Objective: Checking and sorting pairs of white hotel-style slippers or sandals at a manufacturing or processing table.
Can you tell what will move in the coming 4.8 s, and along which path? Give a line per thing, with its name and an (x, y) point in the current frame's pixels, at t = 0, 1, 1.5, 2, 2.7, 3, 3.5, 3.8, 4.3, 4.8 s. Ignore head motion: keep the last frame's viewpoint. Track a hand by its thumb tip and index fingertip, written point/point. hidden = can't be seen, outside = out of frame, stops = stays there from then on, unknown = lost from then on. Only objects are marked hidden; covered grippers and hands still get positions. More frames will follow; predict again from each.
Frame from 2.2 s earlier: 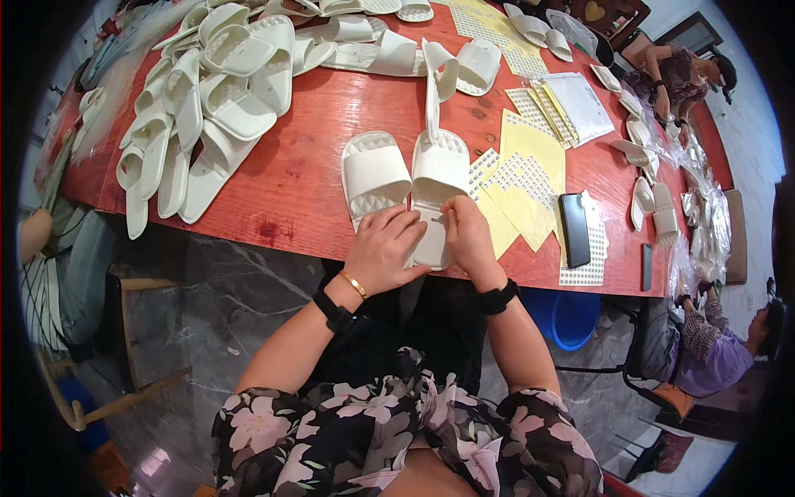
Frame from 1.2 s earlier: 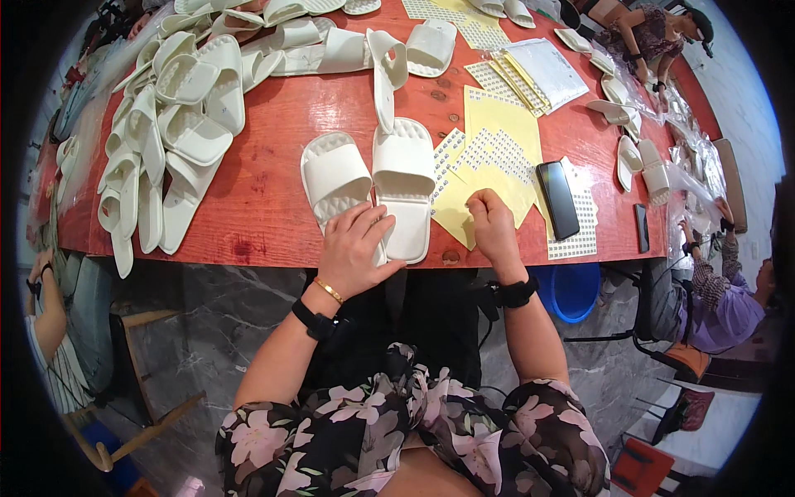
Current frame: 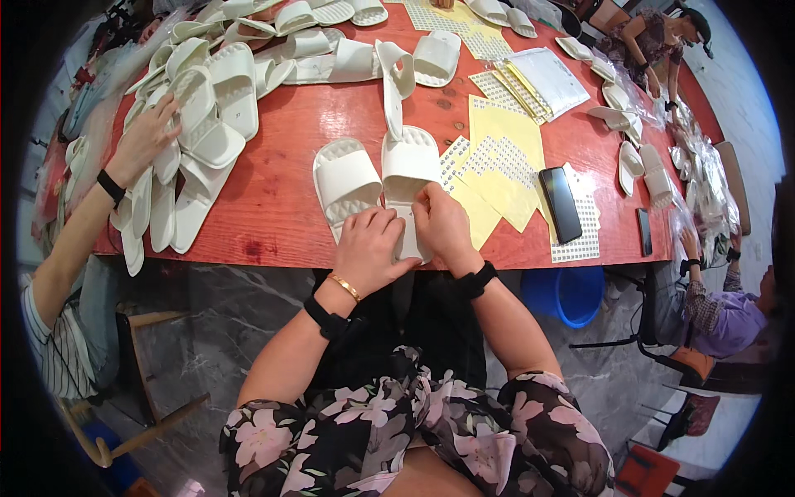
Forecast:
left hand: (412, 262)/(403, 222) (419, 254)/(408, 209) (418, 255)/(409, 211) (417, 254)/(409, 210) (402, 253)/(397, 208) stops
right hand: (414, 207)/(422, 199) (475, 190)/(476, 187) (454, 190)/(453, 187) (488, 178)/(488, 176) (472, 175)/(470, 173) (472, 174)/(469, 171) (471, 176)/(469, 173) (473, 176)/(470, 174) (472, 174)/(469, 173) (479, 179)/(477, 176)

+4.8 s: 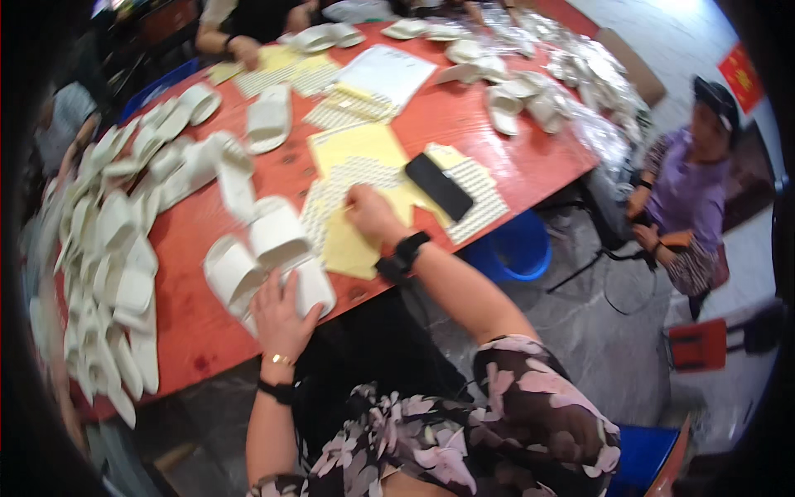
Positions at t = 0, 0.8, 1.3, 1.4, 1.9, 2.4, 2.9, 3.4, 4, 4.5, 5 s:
white slipper: (236, 280) (233, 284) (232, 285) (232, 285) (231, 286) (243, 284) (241, 279) (155, 288) (99, 271) (107, 271) (107, 271)
white slipper: (288, 252) (286, 254) (287, 252) (285, 253) (282, 257) (288, 256) (283, 257) (197, 281) (122, 261) (126, 243) (126, 243)
right hand: (351, 208)/(349, 205) (309, 268)/(308, 264) (302, 270)/(306, 269) (300, 272)/(303, 268) (326, 254)/(328, 249) (336, 247)/(339, 244) (336, 248)/(338, 247) (333, 250)/(335, 250) (350, 232)/(348, 230) (500, 143)/(503, 146) (491, 120)/(488, 121)

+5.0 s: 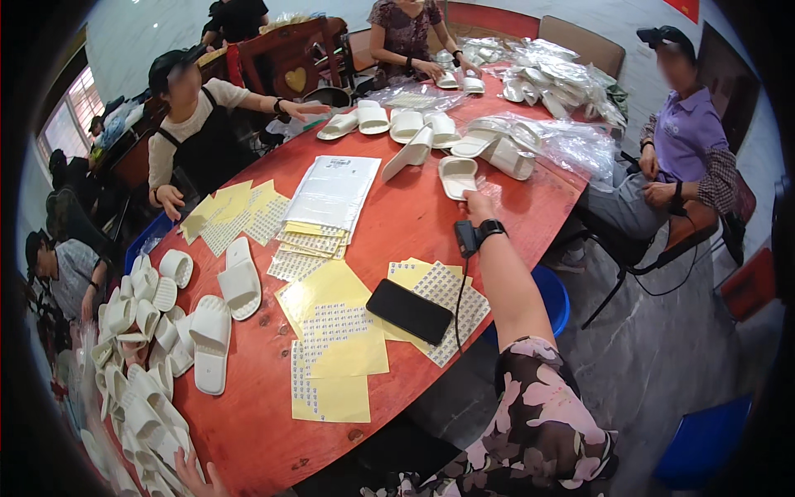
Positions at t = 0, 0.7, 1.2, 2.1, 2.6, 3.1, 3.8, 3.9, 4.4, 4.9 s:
white slipper: (507, 155) (402, 166) (308, 365) (255, 474) (243, 485) (231, 481) (251, 464) (251, 464) (243, 458) (243, 452)
white slipper: (458, 178) (402, 151) (264, 353) (291, 448) (300, 448) (293, 448) (277, 428) (277, 427) (272, 434) (270, 434)
left hand: (206, 462)/(188, 453) outside unknown
right hand: (461, 191)/(459, 193) (493, 190)/(468, 189) (413, 343)/(403, 345) (351, 442)/(349, 423) (359, 452)/(361, 425) (347, 446)/(362, 434) (328, 427)/(325, 409) (330, 428)/(326, 409) (332, 420)/(327, 405) (339, 375)/(335, 367)

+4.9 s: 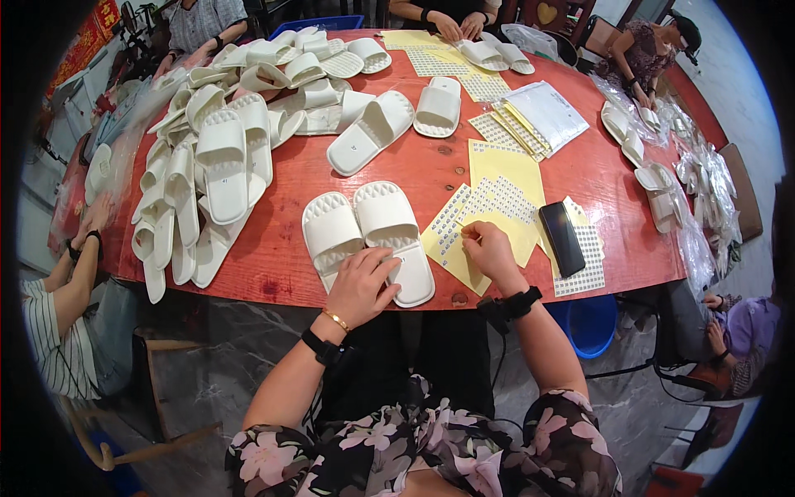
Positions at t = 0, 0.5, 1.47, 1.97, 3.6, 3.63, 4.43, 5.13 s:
left hand: (395, 287)/(396, 262) (395, 287)/(396, 262) (395, 288)/(397, 262) (395, 287)/(396, 262) (401, 285)/(401, 259) (401, 285)/(401, 259) (402, 283)/(404, 257) (399, 258)/(377, 230)
right hand: (466, 241)/(466, 233) (458, 233)/(457, 228) (458, 236)/(456, 229) (460, 237)/(462, 229) (413, 254)/(416, 251) (413, 254)/(416, 251) (451, 259)/(447, 256) (453, 258)/(450, 256)

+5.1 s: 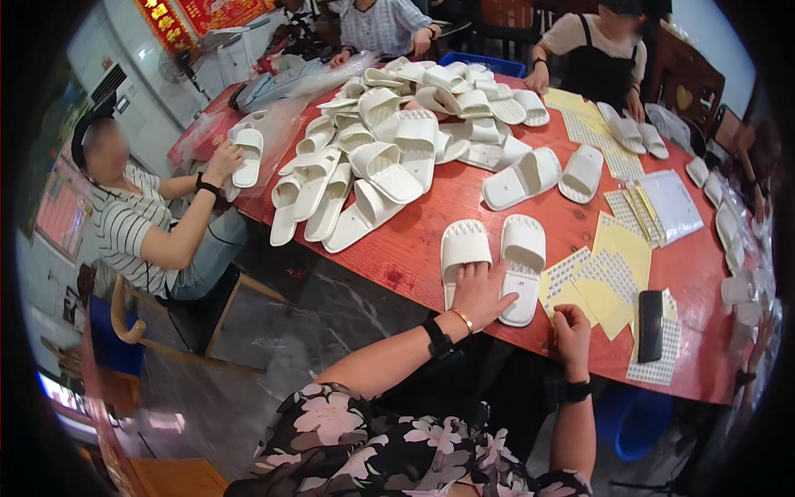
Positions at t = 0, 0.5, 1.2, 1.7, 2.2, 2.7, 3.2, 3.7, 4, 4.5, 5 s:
white slipper: (466, 262) (456, 269) (392, 128) (390, 140) stops
white slipper: (522, 268) (503, 267) (429, 153) (396, 179) stops
white slipper: hidden (753, 290) (753, 290) (753, 290) (753, 290) (753, 290) (749, 306) (680, 253) (479, 271) (467, 271) (471, 261)
white slipper: hidden (743, 329) (743, 329) (743, 329) (752, 343) (751, 279) (759, 333) (742, 249) (547, 251) (512, 266) (518, 259)
white slipper: (522, 178) (522, 178) (522, 178) (522, 178) (522, 178) (522, 178) (508, 136) (512, 130) stops
left hand: (514, 294)/(505, 264) (508, 287)/(489, 256) (390, 171)/(378, 146) (440, 275)/(436, 253) (445, 279)/(441, 257) (475, 227)/(462, 199) (498, 144)/(487, 142) (492, 268)/(491, 239) (462, 284)/(458, 251) (462, 281)/(439, 241) (503, 316)/(513, 299)
right hand: (557, 313)/(555, 310) (557, 314)/(555, 313) (554, 312)/(552, 307) (736, 349)/(737, 348) (724, 337)/(727, 335) (744, 273)/(746, 275) unknown

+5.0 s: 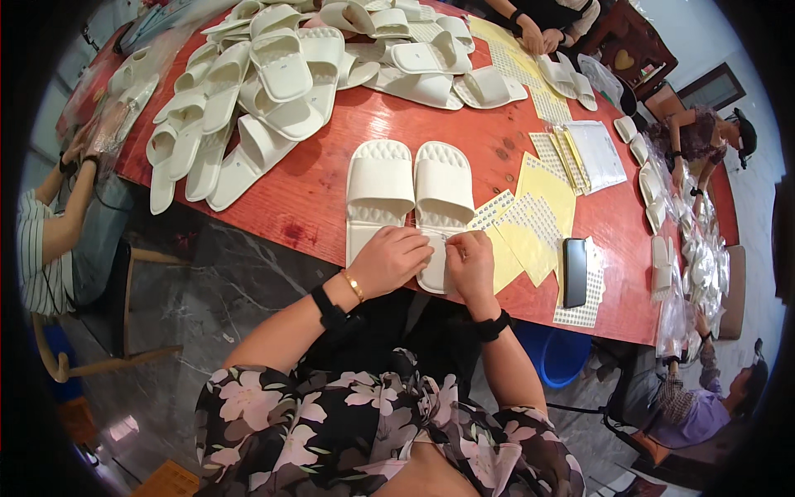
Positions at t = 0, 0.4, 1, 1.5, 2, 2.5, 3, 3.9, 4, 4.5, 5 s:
white slipper: (379, 205) (376, 204) (373, 202) (377, 203) (377, 204) (376, 203) (371, 199) (316, 46) stops
left hand: (420, 266)/(430, 247) (432, 267)/(433, 223) (431, 267)/(430, 223) (434, 267)/(432, 222) (433, 268)/(430, 225) (433, 267)/(431, 224) (429, 243)/(422, 211) (349, 127)/(338, 100) (364, 187)/(358, 156) (388, 237)/(383, 213) (378, 238)/(374, 215)
right hand: (451, 248)/(453, 241) (448, 249)/(448, 236) (444, 238)/(447, 237) (446, 241)/(448, 241) (445, 237)/(455, 233) (445, 241)/(456, 230) (469, 255)/(472, 246) (467, 256)/(469, 249) (469, 254)/(469, 246) (625, 290)/(633, 294) (627, 288)/(627, 292)

